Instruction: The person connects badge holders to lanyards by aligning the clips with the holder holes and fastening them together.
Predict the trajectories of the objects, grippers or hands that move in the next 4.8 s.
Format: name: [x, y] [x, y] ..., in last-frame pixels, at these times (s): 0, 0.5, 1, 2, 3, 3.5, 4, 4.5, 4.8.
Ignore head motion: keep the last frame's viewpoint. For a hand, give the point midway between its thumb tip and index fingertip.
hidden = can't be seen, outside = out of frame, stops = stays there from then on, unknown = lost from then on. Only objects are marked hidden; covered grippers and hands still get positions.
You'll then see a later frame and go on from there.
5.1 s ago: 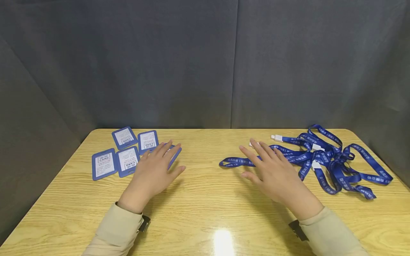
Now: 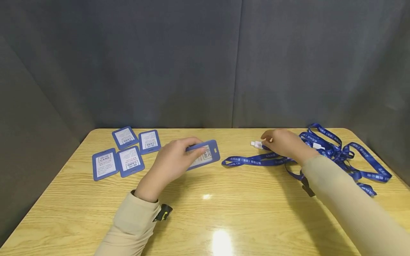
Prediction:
blue badge holder: [202, 154] [201, 156] [203, 157] [207, 158] [206, 156] [206, 155] [208, 156] stops
blue lanyard with white clip: [259, 145] [260, 145] [260, 145] [276, 131] [288, 124] [290, 131] [277, 138] [269, 146] [263, 154]
right hand: [259, 140] [258, 143] [258, 146] [266, 130] [288, 88] [285, 98] [264, 129] [251, 140] [246, 148]

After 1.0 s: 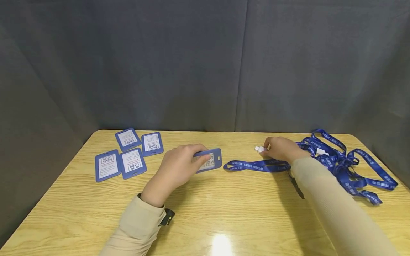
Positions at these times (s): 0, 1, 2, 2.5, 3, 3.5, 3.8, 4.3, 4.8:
blue badge holder: [206, 160] [209, 161] [208, 159] [209, 158] [211, 159] [212, 160] [213, 161] [215, 164] [217, 165]
blue lanyard with white clip: [263, 149] [279, 135] [292, 129] [294, 136] [281, 143] [272, 151] [266, 158] [256, 165] [254, 166]
left hand: [210, 154] [214, 156] [212, 153] [212, 152] [214, 153] [215, 154] [216, 156] [219, 158] [220, 160]
right hand: [260, 150] [269, 134] [292, 93] [290, 103] [267, 134] [254, 144] [249, 152] [241, 160] [239, 162]

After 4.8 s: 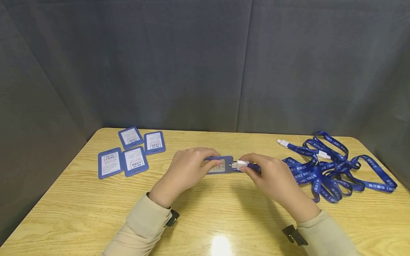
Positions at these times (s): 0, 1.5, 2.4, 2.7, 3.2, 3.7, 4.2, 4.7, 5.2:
blue badge holder: [218, 165] [221, 166] [222, 169] [223, 168] [222, 168] [214, 164] [206, 156] [201, 149] [187, 139]
blue lanyard with white clip: [254, 167] [258, 166] [256, 168] [256, 166] [257, 163] [259, 157] [258, 146] [257, 144] [246, 142]
left hand: [221, 160] [225, 158] [226, 161] [226, 161] [224, 161] [217, 155] [208, 146] [200, 138] [185, 128]
right hand: [240, 163] [242, 160] [239, 163] [240, 161] [240, 157] [246, 152] [256, 146] stops

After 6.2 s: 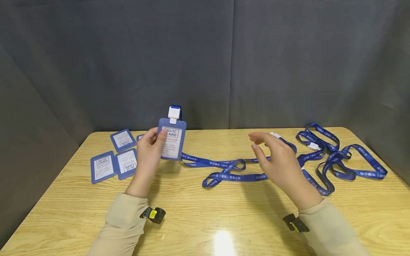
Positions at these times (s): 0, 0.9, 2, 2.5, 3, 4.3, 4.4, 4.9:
blue badge holder: [171, 139] [178, 140] [178, 144] [190, 146] stops
left hand: [170, 129] [175, 132] [174, 137] [171, 134] [162, 134] [137, 158] [136, 160] [136, 169]

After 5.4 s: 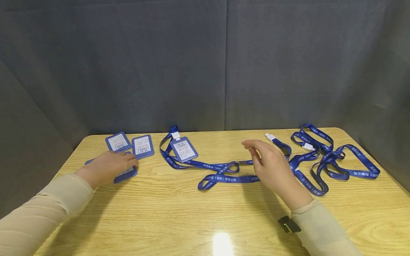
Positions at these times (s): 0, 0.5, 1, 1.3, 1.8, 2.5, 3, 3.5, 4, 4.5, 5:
blue badge holder: [126, 171] [131, 176] [135, 176] [135, 172] [137, 173] [158, 171] [183, 157] [204, 152] [199, 150] [193, 149] [193, 150]
blue badge holder: [90, 164] [88, 166] [85, 175] stops
left hand: [131, 171] [140, 179] [148, 176] [148, 170] [153, 166] [170, 165] [192, 151] [206, 142] [202, 139] [196, 135] [197, 136]
right hand: [246, 146] [245, 147] [245, 148] [245, 147] [245, 147] [245, 147] [244, 150] [244, 152] [243, 153] [245, 150] [257, 139]

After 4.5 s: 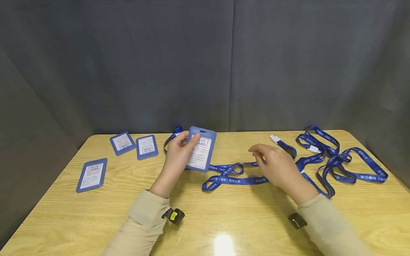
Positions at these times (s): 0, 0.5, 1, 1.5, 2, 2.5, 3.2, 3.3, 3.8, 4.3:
blue badge holder: [200, 149] [200, 151] [200, 152] [202, 153] [203, 154] [203, 155] [203, 154] [203, 154] [207, 154] [207, 155]
blue lanyard with white clip: [290, 149] [290, 149] [285, 168] [285, 168] [284, 170] [286, 167] [274, 156] [274, 156] [267, 156] [262, 159]
left hand: [201, 135] [202, 136] [203, 137] [204, 139] [206, 141] [206, 141] [206, 140] [206, 140] [211, 141] [212, 143]
right hand: [250, 152] [262, 141] [272, 137] [268, 140] [272, 143] [272, 138] [275, 115] [276, 114] [267, 111] [253, 126]

